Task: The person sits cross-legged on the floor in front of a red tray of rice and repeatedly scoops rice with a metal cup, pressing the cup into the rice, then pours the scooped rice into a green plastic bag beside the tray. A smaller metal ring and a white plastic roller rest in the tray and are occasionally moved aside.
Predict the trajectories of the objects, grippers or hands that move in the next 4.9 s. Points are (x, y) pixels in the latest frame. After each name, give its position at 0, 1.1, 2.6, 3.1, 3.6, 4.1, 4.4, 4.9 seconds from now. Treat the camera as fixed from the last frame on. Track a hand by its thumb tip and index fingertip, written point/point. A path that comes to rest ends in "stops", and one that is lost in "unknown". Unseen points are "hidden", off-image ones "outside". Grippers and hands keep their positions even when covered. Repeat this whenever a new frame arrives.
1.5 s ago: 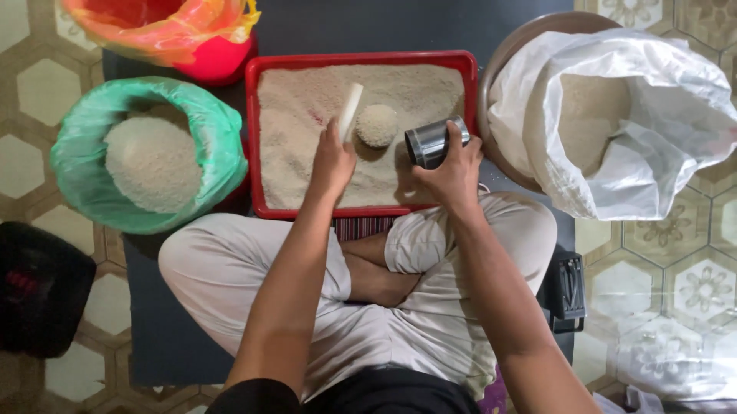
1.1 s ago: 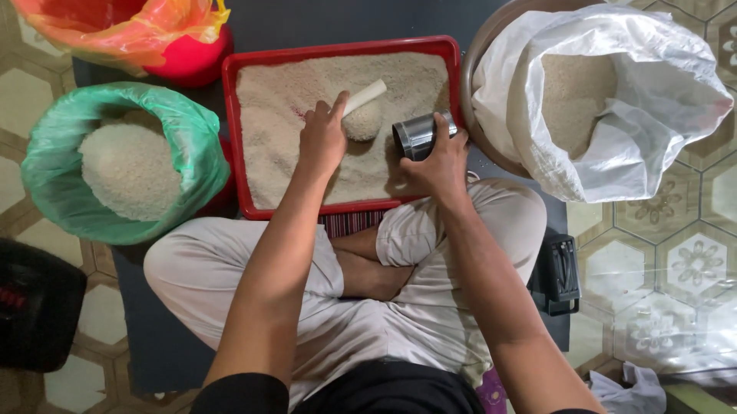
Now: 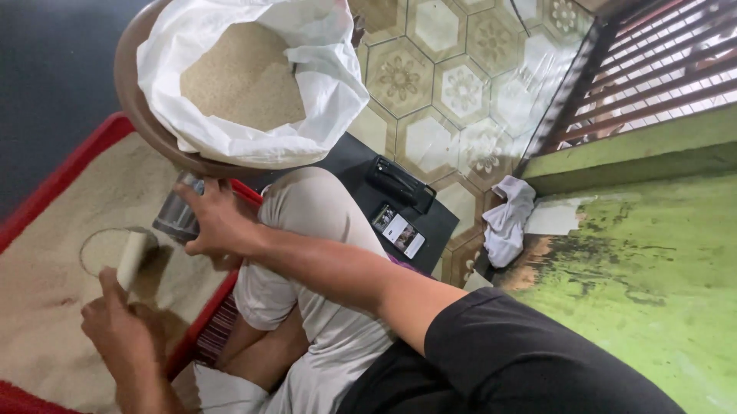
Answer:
white plastic roller: (129, 262) (196, 288) stops
small steel measuring cup: (116, 253) (116, 253) outside outside outside (41, 344) (121, 307) (115, 303)
large dark steel cup: (184, 210) (179, 204) (166, 214) (167, 213) (164, 212) (171, 207) (172, 204) (147, 263)
left hand: (131, 308)/(109, 270) (159, 283)/(106, 289) outside outside outside outside (92, 312)/(91, 332) (146, 304)/(76, 325)
right hand: (189, 244)/(173, 185) (186, 239)/(167, 179) (179, 246)/(151, 185) (182, 245)/(152, 184) (175, 244)/(153, 182) (176, 243)/(165, 180) (176, 239)/(165, 176) (160, 298)/(136, 241)

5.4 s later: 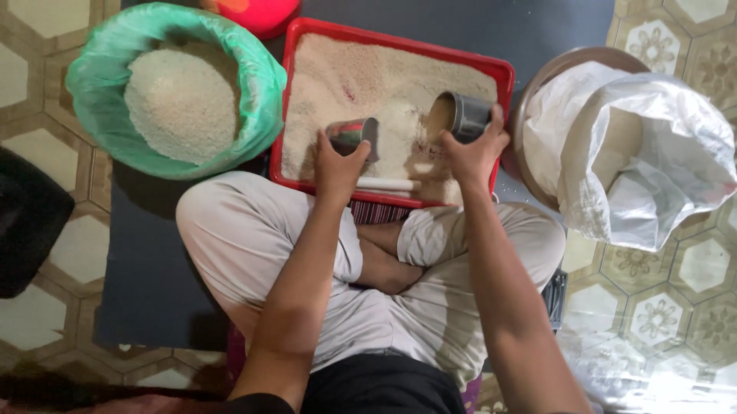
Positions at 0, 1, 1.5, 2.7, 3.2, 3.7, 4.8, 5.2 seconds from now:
white plastic roller: (383, 184) (383, 184) (383, 184) (383, 184) (396, 184) (361, 135) (378, 108) (425, 87)
small steel measuring cup: (354, 138) (385, 109) (416, 118) stops
large dark steel cup: (461, 118) (453, 108) (484, 102) (479, 98) (455, 162) (396, 162) (462, 98) (479, 154)
left hand: (366, 142)/(321, 130) (386, 113)/(362, 97) (414, 150)/(421, 132) (395, 175)/(400, 168) (383, 187)/(381, 179) (358, 156)/(352, 138) (384, 132)/(369, 118) (410, 106)/(405, 88)
right hand: (440, 135)/(495, 105) (460, 122)/(484, 115) (462, 135)/(521, 85) (479, 133)/(473, 82) (435, 174)/(471, 148) (365, 177)/(417, 146) (436, 142)/(467, 92) (454, 182)/(500, 134)

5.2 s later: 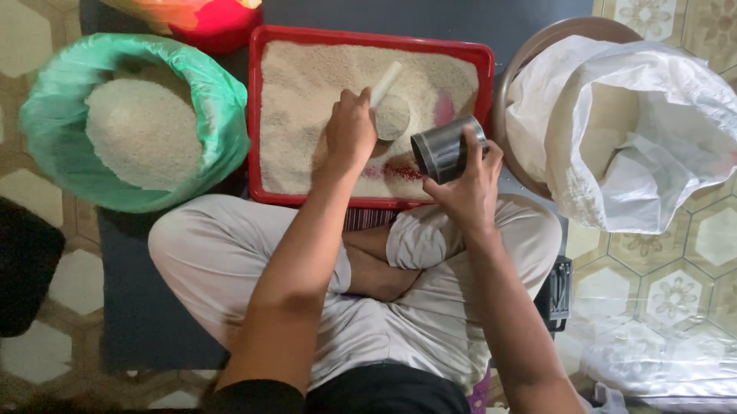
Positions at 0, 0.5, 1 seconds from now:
white plastic roller: (381, 89) (384, 141) (390, 180)
left hand: (373, 108)/(367, 90) (360, 156)/(370, 136) (394, 152)/(361, 105)
right hand: (427, 181)/(466, 127) (426, 162)/(469, 130) (427, 161)/(472, 129)

